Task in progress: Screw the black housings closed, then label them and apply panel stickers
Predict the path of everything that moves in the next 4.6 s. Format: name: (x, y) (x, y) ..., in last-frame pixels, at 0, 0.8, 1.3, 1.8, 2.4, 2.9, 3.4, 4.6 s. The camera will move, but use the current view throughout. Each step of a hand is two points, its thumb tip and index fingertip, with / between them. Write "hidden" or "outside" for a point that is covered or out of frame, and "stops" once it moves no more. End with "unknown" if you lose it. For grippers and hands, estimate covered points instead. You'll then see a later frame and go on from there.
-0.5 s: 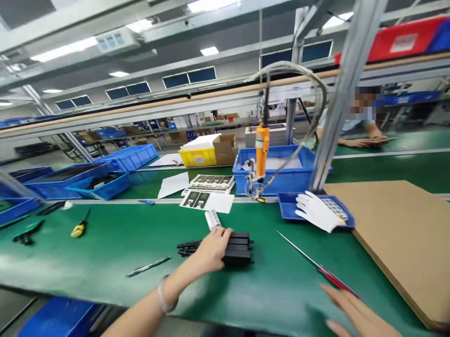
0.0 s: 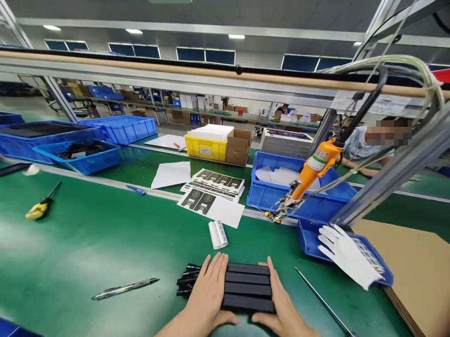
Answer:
black housing with cables: (246, 269) (275, 258) (277, 258) (277, 260) (278, 261) (276, 260) (273, 263) (276, 266)
stack of black housings with cables: (246, 293) (282, 281) hidden hidden hidden hidden hidden hidden
orange electric screwdriver: (316, 166) (316, 166) (320, 170) (348, 177) (340, 181) hidden hidden (335, 174)
left hand: (238, 327)/(234, 259) (266, 283)/(271, 250) (272, 287)/(272, 251) (269, 279)/(272, 251) (269, 279)/(273, 252) (270, 280)/(272, 252) (267, 284)/(271, 253) (284, 247)/(284, 250)
right hand: (253, 317)/(268, 259) (285, 246)/(296, 242) (319, 177)/(299, 174) (362, 182)/(317, 177) (359, 185)/(316, 179) unknown

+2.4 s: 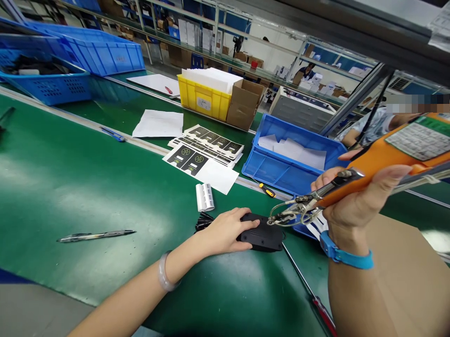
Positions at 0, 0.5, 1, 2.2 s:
orange electric screwdriver: (390, 157) hidden hidden (378, 147)
left hand: (249, 247)/(258, 223) (249, 248)/(258, 223) (246, 250)/(257, 224) (271, 220)/(270, 223)

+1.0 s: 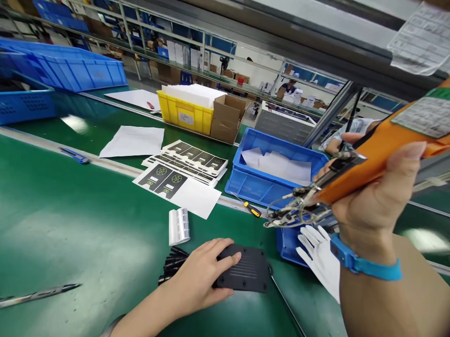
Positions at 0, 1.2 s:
left hand: (228, 293)/(240, 257) (257, 249)/(256, 252)

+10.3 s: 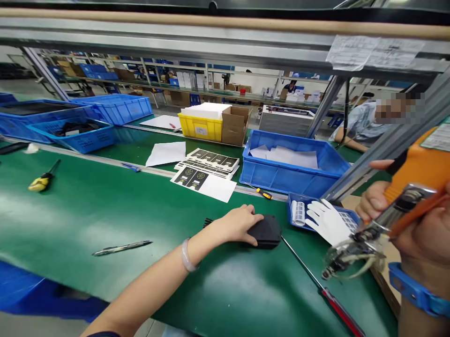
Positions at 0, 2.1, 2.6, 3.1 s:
black housing with cables: (262, 227) (228, 206) stops
stack of black housings with cables: (264, 243) (260, 234) stops
orange electric screwdriver: hidden (326, 153) (314, 151) (303, 148)
left hand: (254, 247)/(262, 217) (249, 252)/(255, 231) stops

